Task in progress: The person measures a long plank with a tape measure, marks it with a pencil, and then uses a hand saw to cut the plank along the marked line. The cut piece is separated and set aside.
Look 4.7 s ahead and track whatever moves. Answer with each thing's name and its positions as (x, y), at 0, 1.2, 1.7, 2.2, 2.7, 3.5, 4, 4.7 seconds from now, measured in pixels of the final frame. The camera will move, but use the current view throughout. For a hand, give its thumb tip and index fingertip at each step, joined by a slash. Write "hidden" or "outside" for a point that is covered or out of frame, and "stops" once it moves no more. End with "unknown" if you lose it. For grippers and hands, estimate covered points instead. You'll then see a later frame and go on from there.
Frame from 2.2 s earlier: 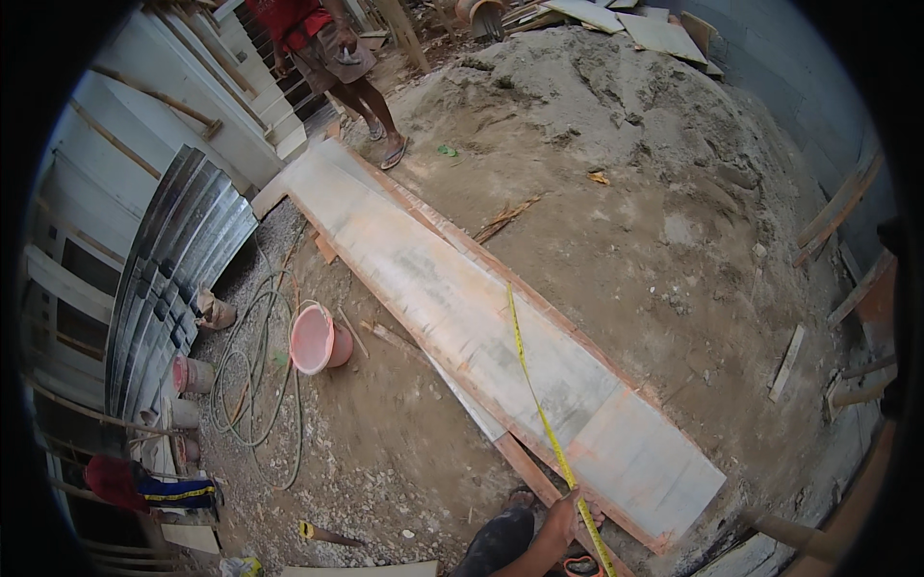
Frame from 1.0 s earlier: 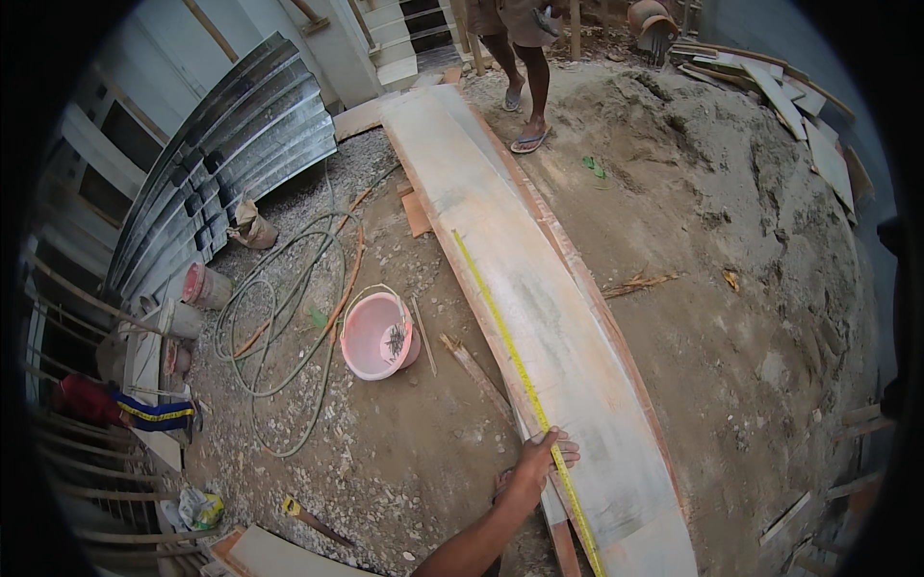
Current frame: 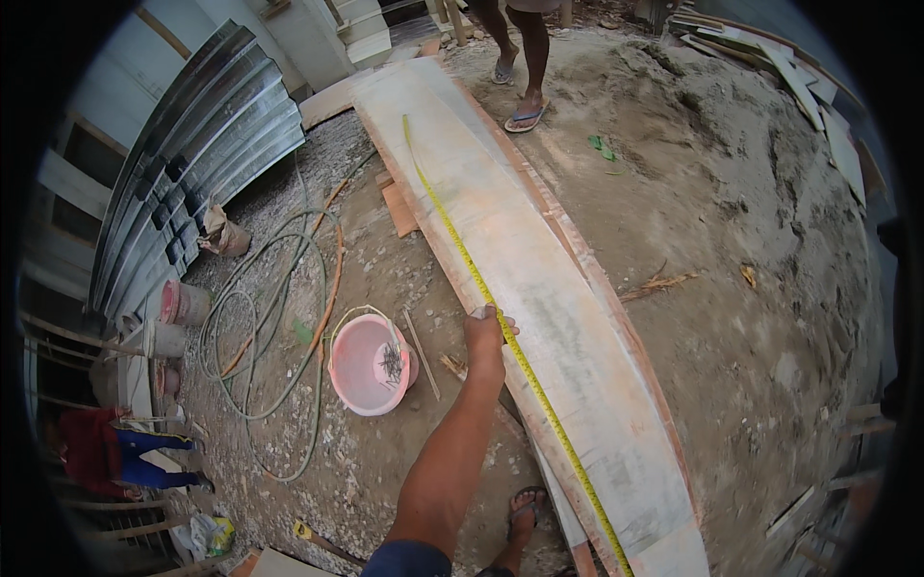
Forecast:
green and black tape measure: (614, 545) (551, 447) (550, 439) (559, 446) (573, 454) (601, 550) (597, 472) (449, 299)
left hand: (491, 305)/(502, 312) (461, 267)/(469, 272) (456, 270)/(462, 272) (474, 287)/(481, 290) (490, 303)/(496, 305) (508, 316)/(516, 318) (488, 281)/(496, 283) (385, 144)/(391, 145)
right hand: outside (550, 409)/(556, 422) (552, 401)/(556, 412) (560, 409)/(565, 421) (575, 418)/(580, 427) (611, 525)/(605, 529) (623, 522)/(620, 530) (473, 301)/(477, 318)

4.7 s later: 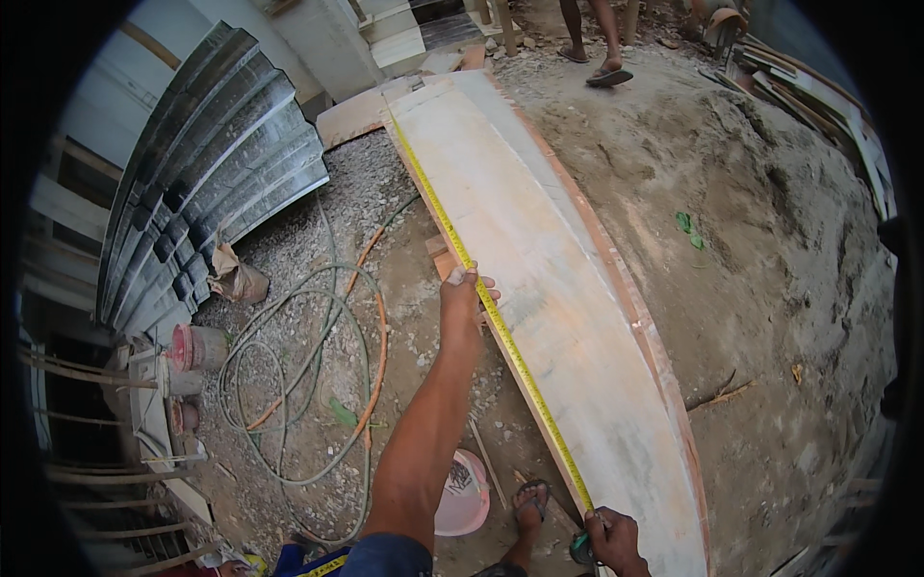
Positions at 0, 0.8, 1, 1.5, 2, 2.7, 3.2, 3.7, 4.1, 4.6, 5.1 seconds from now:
green and black tape measure: (583, 548) (575, 536) (572, 531) (584, 532) (597, 567) outside outside outside outside outside outside
left hand: (474, 270)/(481, 267) (477, 281)/(485, 283) (475, 281)/(481, 282) (485, 294)/(489, 293) (514, 459)/(516, 461) outside outside outside outside outside outside
right hand: (592, 516)/(589, 520) (580, 505)/(583, 511) (577, 500)/(580, 504) (588, 500)/(590, 504) (606, 549)/(604, 550) outside outside outside outside outside outside

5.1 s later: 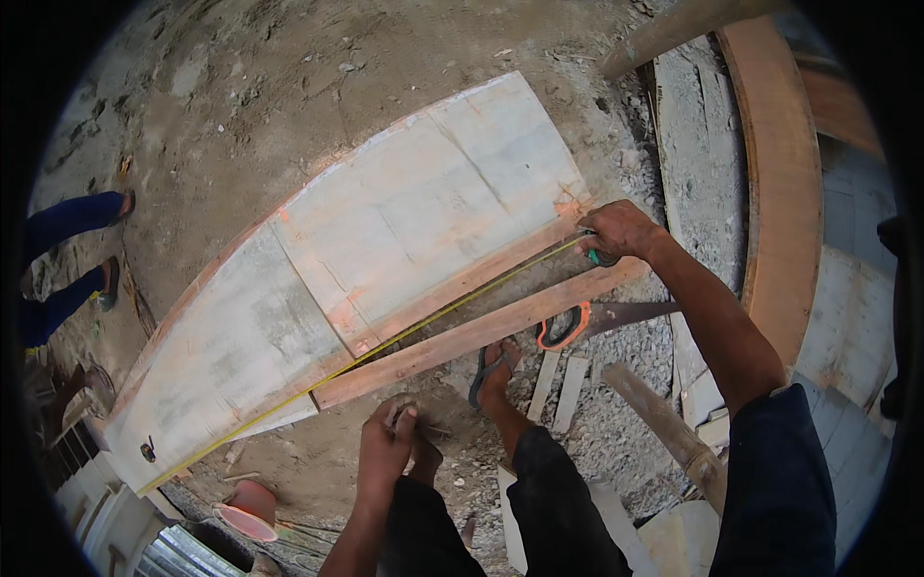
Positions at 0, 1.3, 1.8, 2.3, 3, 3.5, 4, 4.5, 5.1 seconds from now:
green and black tape measure: (598, 248) (566, 224) (571, 240) (572, 236) (573, 235) (570, 233) (567, 246) (563, 241) (562, 232)
thin grey pencil: hidden hidden (551, 254) (555, 248) (555, 248) (544, 246) (567, 275) (567, 259) (546, 243)
left hand: (413, 411)/(412, 403) (543, 230)/(545, 220) stops
right hand: (574, 249)/(585, 229) (558, 240)/(570, 216) (550, 260)/(555, 256) (553, 250)/(556, 244) (555, 252)/(558, 250) (553, 255)/(551, 250) (563, 277)/(567, 275) (568, 263)/(569, 257) (548, 249)/(555, 245)

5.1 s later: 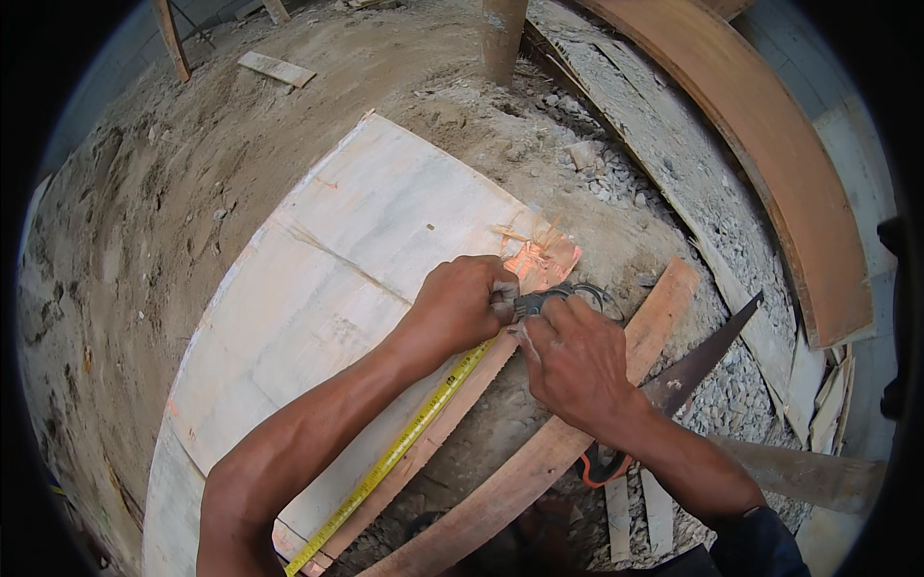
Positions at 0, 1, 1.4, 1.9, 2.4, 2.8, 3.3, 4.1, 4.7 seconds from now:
green and black tape measure: (540, 304) (554, 298) (550, 302) (543, 301) (565, 309) (531, 304) (564, 527) hidden outside
thin grey pencil: (521, 335) (527, 330) (520, 336) (518, 334) (578, 329) hidden hidden hidden hidden
left hand: (500, 307)/(504, 299) (504, 313)/(505, 303) (500, 307)/(502, 303) (500, 312)/(505, 300) (510, 310)/(505, 302) (502, 303)/(489, 303) outside unknown
right hand: (529, 343)/(536, 331) (531, 337)/(539, 325) (537, 343)/(539, 343) (551, 348)/(540, 339) (592, 349)/(597, 327) (533, 324)/(527, 267) (562, 556)/(567, 512) unknown

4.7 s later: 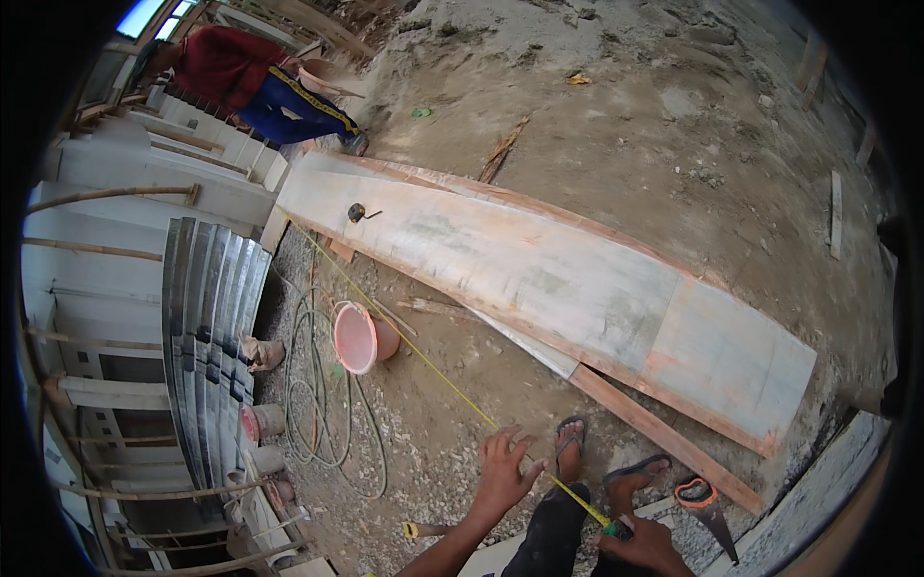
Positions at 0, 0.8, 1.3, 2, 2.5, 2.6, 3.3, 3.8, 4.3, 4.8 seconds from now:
green and black tape measure: (619, 531) (507, 500) (505, 502) (581, 493) (433, 379) (407, 368) (377, 346) (377, 346) (377, 346) hidden
yellow and black tape measure: (357, 212) (357, 212) (357, 212) (357, 212) (357, 212) (357, 212) (357, 213) (373, 239) (376, 343) hidden
left hand: (540, 459)/(524, 441) (407, 399)/(418, 406) (429, 405)/(442, 411) (552, 465)/(554, 469) (387, 361)/(402, 368) (360, 361)/(375, 366) (388, 416)/(401, 424) (379, 401)/(390, 408) (373, 391)/(381, 397) (378, 417)/(384, 423)
right hand: (598, 543)/(623, 530) (443, 488)/(475, 487) (478, 517)/(492, 524) (536, 509)/(561, 508) (377, 367)/(403, 359) (361, 360)/(383, 352) (364, 221)/(358, 210) (372, 247)/(381, 233) (372, 340)/(382, 359) (475, 405)/(485, 413)

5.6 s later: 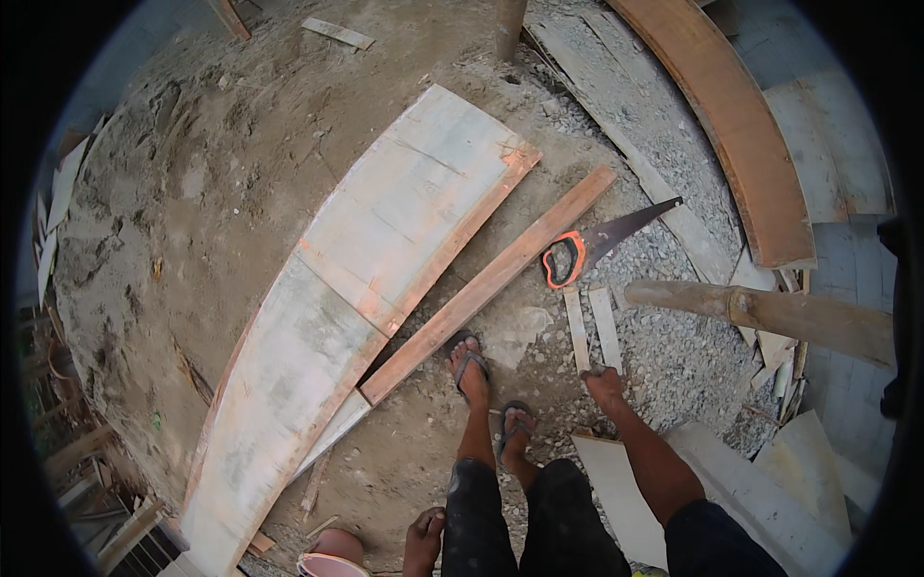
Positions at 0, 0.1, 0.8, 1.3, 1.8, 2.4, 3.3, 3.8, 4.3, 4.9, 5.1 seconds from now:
hand saw with orange handle: (602, 239) (602, 239) (600, 246) (647, 236) (496, 173) (473, 194) (505, 241) (508, 259) (526, 259) (522, 253) (520, 252)
long whitish plank: (303, 346) (303, 346) (303, 346) (303, 346) (303, 346) (303, 346) (392, 299) (428, 270) stops
left hand: (437, 511)/(444, 512) (437, 496)/(443, 498) (434, 276)/(435, 278) (425, 250)/(426, 250) (417, 286)/(420, 287) (436, 325)/(441, 328) (424, 281)/(420, 283) (431, 157)/(411, 147) (439, 156)/(430, 151) (431, 149)/(422, 144) (431, 151)/(414, 142)
right hand: (583, 373)/(594, 380) (575, 353)/(585, 360) (577, 287)/(579, 290) (610, 293)/(624, 292) (533, 249)/(543, 238) (511, 174)/(514, 183) (570, 252)/(563, 262) (562, 302)/(561, 301) (572, 281)/(568, 282) (564, 277)/(559, 273) (564, 275)/(558, 268)

